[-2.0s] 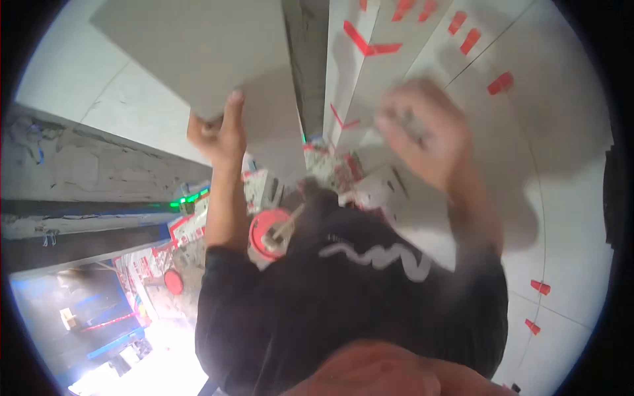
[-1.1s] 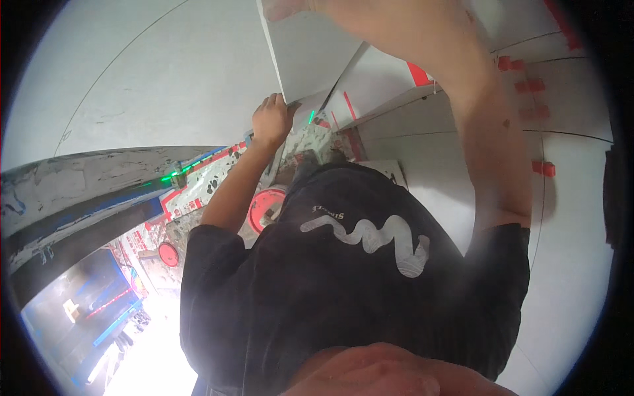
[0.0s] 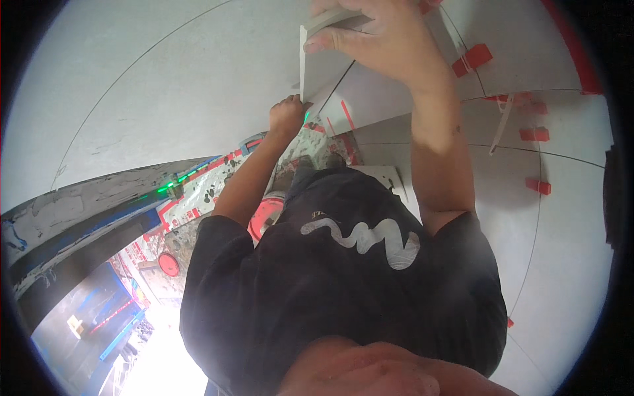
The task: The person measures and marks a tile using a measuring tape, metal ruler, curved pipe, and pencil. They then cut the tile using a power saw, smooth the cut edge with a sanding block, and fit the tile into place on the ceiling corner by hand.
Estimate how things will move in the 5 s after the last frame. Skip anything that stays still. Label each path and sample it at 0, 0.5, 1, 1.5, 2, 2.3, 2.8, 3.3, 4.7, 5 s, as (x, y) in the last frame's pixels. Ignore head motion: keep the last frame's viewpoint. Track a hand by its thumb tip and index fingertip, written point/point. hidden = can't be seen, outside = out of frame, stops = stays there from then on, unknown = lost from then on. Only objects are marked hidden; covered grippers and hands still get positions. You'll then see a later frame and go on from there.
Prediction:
grey rectangular tile: (325, 65) (328, 59) (331, 57) (330, 56) (332, 50) (328, 56) (322, 56) (324, 42) (307, 43) (313, 47)
left hand: (310, 106)/(297, 106) (313, 98)/(301, 99) (316, 96)/(303, 96) (315, 93)/(301, 92) (316, 90)/(302, 88) (312, 91)/(304, 88) (309, 91)/(302, 90) (308, 85)/(301, 88) (306, 80)/(300, 82) (310, 80)/(303, 84)
right hand: (313, 48)/(322, 20) (322, 34)/(330, 9) (328, 22)/(335, 2) (329, 17)/(337, 2) (331, 12)/outside (342, 7)/outside (337, 8)/outside outside outside outside

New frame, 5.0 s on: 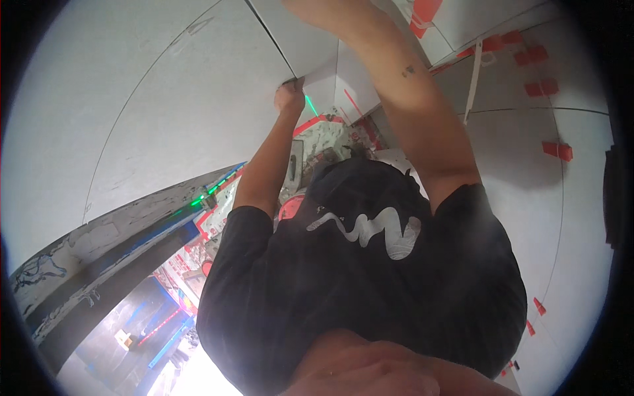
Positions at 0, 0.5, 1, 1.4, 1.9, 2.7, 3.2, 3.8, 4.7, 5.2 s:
grey rectangular tile: (305, 42) (311, 41) (312, 38) (315, 35) (311, 37) (321, 34) (308, 69) (300, 21) hidden hidden
left hand: (302, 77)/(298, 82) (303, 79)/(300, 83) (300, 77)/(298, 81) (299, 78)/(299, 83) (297, 78)/(295, 87) (297, 86)/(294, 92) (312, 254)/(308, 251) (320, 213)/(324, 214) (345, 248)/(348, 254) (362, 270)/(366, 274)
right hand: outside outside outside outside outside outside (252, 73)/(247, 40) (410, 185)/(406, 176) (370, 191)/(369, 185) (353, 187)/(356, 184)

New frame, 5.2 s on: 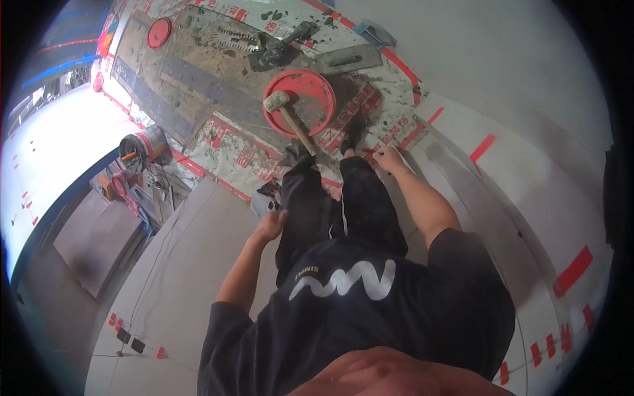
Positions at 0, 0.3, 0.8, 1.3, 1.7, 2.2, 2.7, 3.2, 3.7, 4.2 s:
bucket with red lid: (299, 104) (299, 104) (295, 103) (230, 114) (223, 116) (231, 118) (231, 118) hidden hidden hidden
wooden-handled rubber mallet: (289, 118) (289, 118) (283, 115) (218, 120) (213, 129) (222, 130) (222, 130) hidden hidden hidden
left hand: (286, 215)/(282, 219) (272, 144)/(272, 144) (263, 117)/(275, 120) (209, 135)/(219, 129) (202, 158)/(210, 159) (242, 201)/(231, 204) (252, 182)/(239, 177) (357, 96)/(362, 91) (369, 83)/(370, 75) (385, 100)/(386, 93)
right hand: (374, 154)/(377, 156) (348, 103)/(356, 105) (343, 80)/(336, 84) (257, 90)/(265, 95) (240, 109)/(248, 102) (333, 206)/(341, 210) (327, 231)/(321, 239) (346, 177)/(350, 177) (330, 178)/(334, 178) (358, 191)/(356, 192)

